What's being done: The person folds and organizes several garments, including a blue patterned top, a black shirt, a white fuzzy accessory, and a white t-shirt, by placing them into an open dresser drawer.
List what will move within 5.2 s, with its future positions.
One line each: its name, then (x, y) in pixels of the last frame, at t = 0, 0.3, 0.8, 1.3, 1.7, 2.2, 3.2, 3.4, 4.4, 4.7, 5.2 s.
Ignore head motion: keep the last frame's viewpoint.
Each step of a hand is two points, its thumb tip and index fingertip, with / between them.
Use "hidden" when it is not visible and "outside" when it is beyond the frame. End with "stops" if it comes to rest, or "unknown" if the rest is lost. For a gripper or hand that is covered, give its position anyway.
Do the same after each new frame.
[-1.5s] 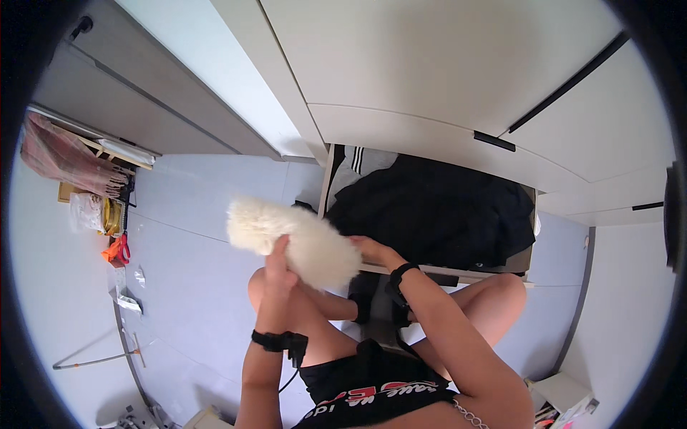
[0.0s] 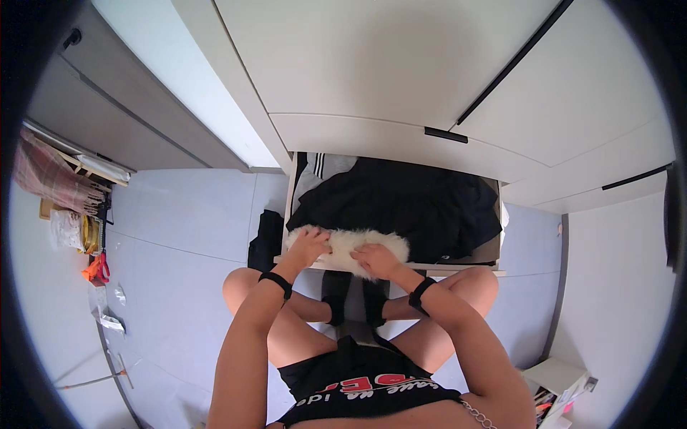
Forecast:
white fuzzy accessory: (348, 248) (350, 248) (351, 255) (346, 247) (350, 258) (352, 256) (347, 255) (347, 255) (341, 255) (338, 255) (341, 260)
left hand: (313, 258)/(328, 254) (315, 221)/(303, 199) (332, 220)/(322, 216) (329, 192)/(332, 194) (310, 240)/(303, 239) (336, 260)/(336, 257) (324, 260)/(325, 258) (327, 259)/(326, 258) (303, 240)/(303, 241) (311, 246)/(311, 247) (334, 251)/(333, 242)
right hand: (362, 265)/(353, 255) (357, 271)/(350, 252) (352, 271)/(343, 243) (364, 253)/(362, 232) (370, 261)/(369, 247) (361, 267)/(363, 263) (338, 260)/(340, 254) (339, 260)/(340, 258) (367, 262)/(368, 258) (363, 261)/(368, 260) (359, 262)/(362, 260)

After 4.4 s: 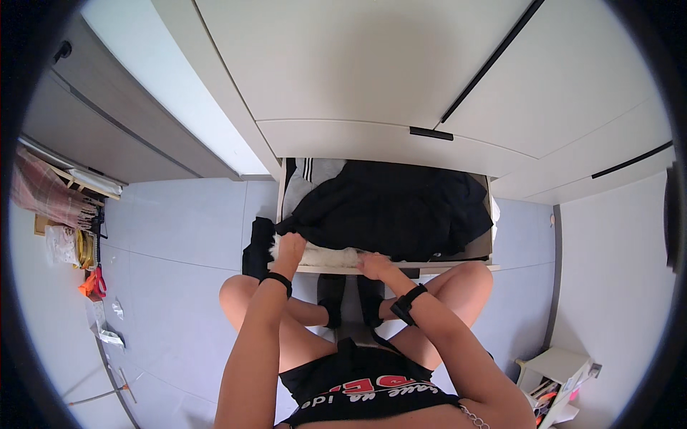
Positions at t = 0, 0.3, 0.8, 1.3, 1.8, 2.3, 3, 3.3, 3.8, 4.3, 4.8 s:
white fuzzy accessory: (335, 257) (332, 258) (335, 264) (327, 259) (320, 256) (322, 257) (350, 262) (350, 259) (335, 258) (334, 260) (327, 252)
left hand: (297, 244)/(297, 245) (305, 249)/(305, 251) (328, 254)/(327, 245) (307, 250)/(311, 238) (296, 262)/(297, 260) (305, 261)/(301, 260) (312, 267)/(307, 265) (303, 265)/(301, 264) (311, 263)/(310, 260) (310, 260)/(306, 258) (294, 243)/(297, 237)
right hand: (361, 263)/(362, 259) (358, 262)/(362, 261) (354, 263)/(357, 262) (340, 264)/(343, 262) (312, 270)/(320, 271) (319, 264)/(323, 264) (313, 260)/(318, 263) (319, 267)/(323, 267) (348, 265)/(354, 264) (352, 261)/(354, 262) (347, 260)/(344, 254)

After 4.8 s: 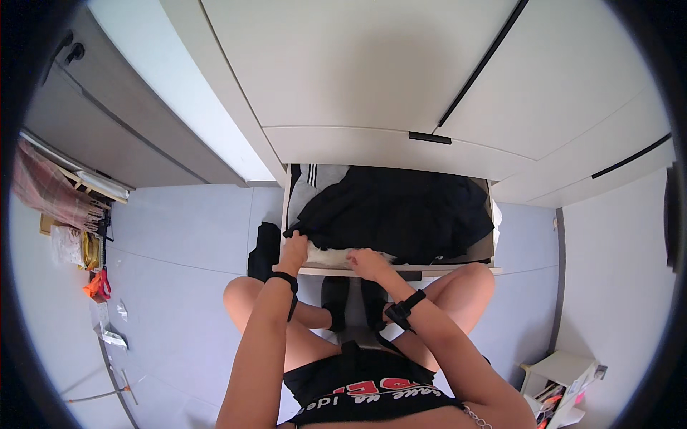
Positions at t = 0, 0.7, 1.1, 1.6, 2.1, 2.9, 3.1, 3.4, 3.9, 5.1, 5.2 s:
white fuzzy accessory: (333, 256) (351, 235) (441, 199) stops
black pleated skirt: (393, 213) (393, 213) (384, 212) (386, 215) (373, 196) stops
gray garment with striped trim: (311, 183) (311, 183) (311, 183) (311, 183) (314, 224) (322, 229) (325, 223) (312, 229) stops
white garment: hidden hidden (365, 249) (365, 249) (365, 249) (365, 249) (365, 249) (365, 249) (365, 249) (346, 242) (349, 241)
left hand: (301, 247)/(304, 242) (350, 217)/(347, 205) (304, 228)/(293, 223) (319, 223)/(313, 229) (304, 243)/(299, 243) (323, 220)/(318, 217) (320, 215)/(316, 211) (293, 247)/(290, 242) (321, 243)/(312, 245) (316, 242)/(308, 246) (315, 240)/(310, 247)
right hand: (352, 263)/(349, 258) (344, 245)/(353, 222) (443, 194)/(446, 172) (353, 264)/(355, 263) (364, 237)/(368, 238) (340, 253)/(347, 250) (355, 239)/(359, 233) (347, 256)/(347, 248) (347, 256)/(355, 245) (354, 253)/(355, 246) (348, 258)/(358, 247)

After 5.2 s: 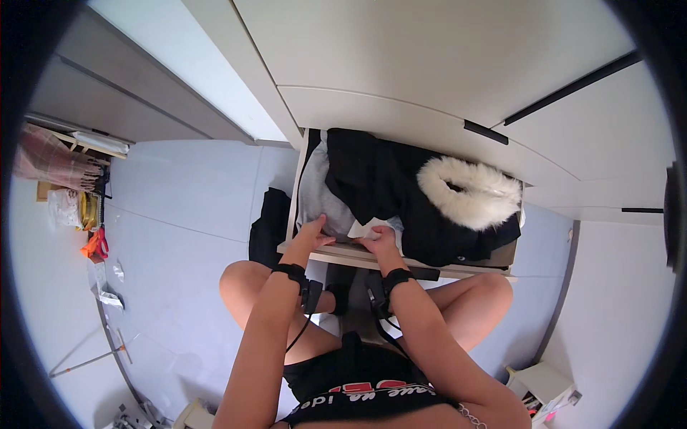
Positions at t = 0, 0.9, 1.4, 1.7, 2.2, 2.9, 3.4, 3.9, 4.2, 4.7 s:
white fuzzy accessory: (469, 192) (469, 192) (469, 192) (469, 192) (469, 192) (479, 195) (396, 220) (374, 232) (370, 236) (357, 239)
gray garment with striped trim: (320, 197) (326, 193) (321, 194) (321, 194) (325, 196) (329, 192) (323, 181) (323, 182) stops
left hand: (326, 215)/(319, 220) (321, 203)/(324, 216) (307, 199)/(312, 214) (307, 198)/(311, 213) (308, 201)/(318, 218) (313, 201)/(324, 219) (313, 200)/(332, 208) (324, 225)/(323, 228) (317, 235)/(319, 229) (317, 221)/(312, 219)
right hand: (362, 240)/(373, 228) (382, 229)/(374, 226) (369, 237)/(384, 230) (388, 232)/(383, 227) (365, 239)/(364, 241) (455, 201)/(459, 181) (351, 228)/(350, 220) (325, 236)/(324, 228) (326, 258)/(327, 226) (369, 250)/(362, 233)

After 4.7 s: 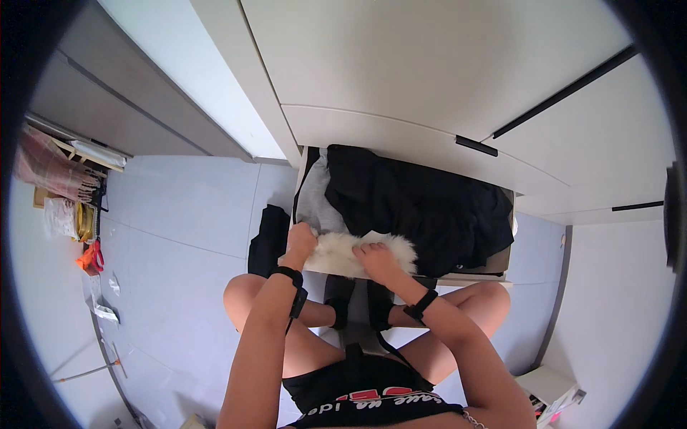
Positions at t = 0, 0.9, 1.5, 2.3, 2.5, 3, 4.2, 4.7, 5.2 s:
white fuzzy accessory: (352, 254) (346, 255) (342, 254) (350, 251) (348, 250) (345, 253) (332, 256) (371, 267) (359, 260)
white garment: (375, 242) (375, 242) (375, 242) (375, 242) (375, 242) (375, 242) (378, 247) (414, 241) (387, 257)
left hand: (312, 238)/(307, 236) (324, 251)/(336, 246) (323, 246)/(323, 244) (323, 251)/(319, 251) (318, 248)/(315, 249) (332, 269)/(330, 267) (365, 248)/(348, 247) (388, 221)/(394, 220) (337, 199)/(324, 196)
right hand: (364, 264)/(357, 248) (362, 261)/(351, 254) (364, 261)/(356, 253) (372, 259)/(373, 259) (370, 257)/(371, 257) (337, 267)/(338, 263) (367, 266)/(371, 269) (392, 257)/(406, 242) (384, 221)/(397, 205)

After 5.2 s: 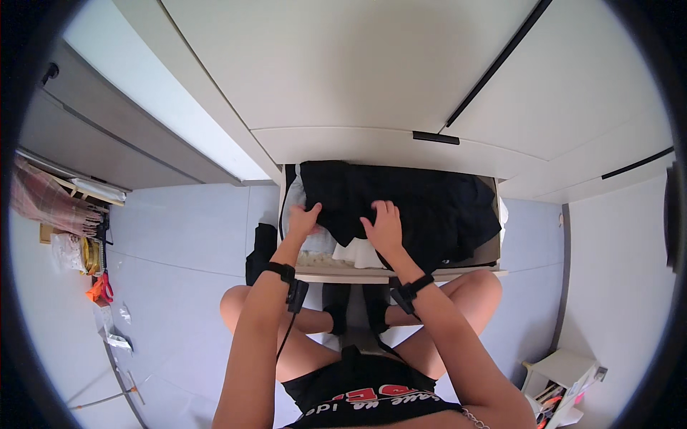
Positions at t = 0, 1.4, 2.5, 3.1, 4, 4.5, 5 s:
black pleated skirt: (399, 209) (385, 215) (396, 216) (389, 219) (403, 207) (390, 217) (392, 217)
left hand: (318, 210)/(306, 209) (287, 247)/(284, 242) (325, 234)/(312, 226) (292, 237)/(281, 224) (331, 228)/(339, 222) (348, 258)/(353, 256) (341, 264)/(340, 260)
right hand: (362, 225)/(372, 208) (378, 238)/(368, 228) (335, 191)/(340, 177) (389, 198)/(388, 195) (407, 229)/(403, 215) (376, 259)/(378, 260) (411, 254)/(414, 254)

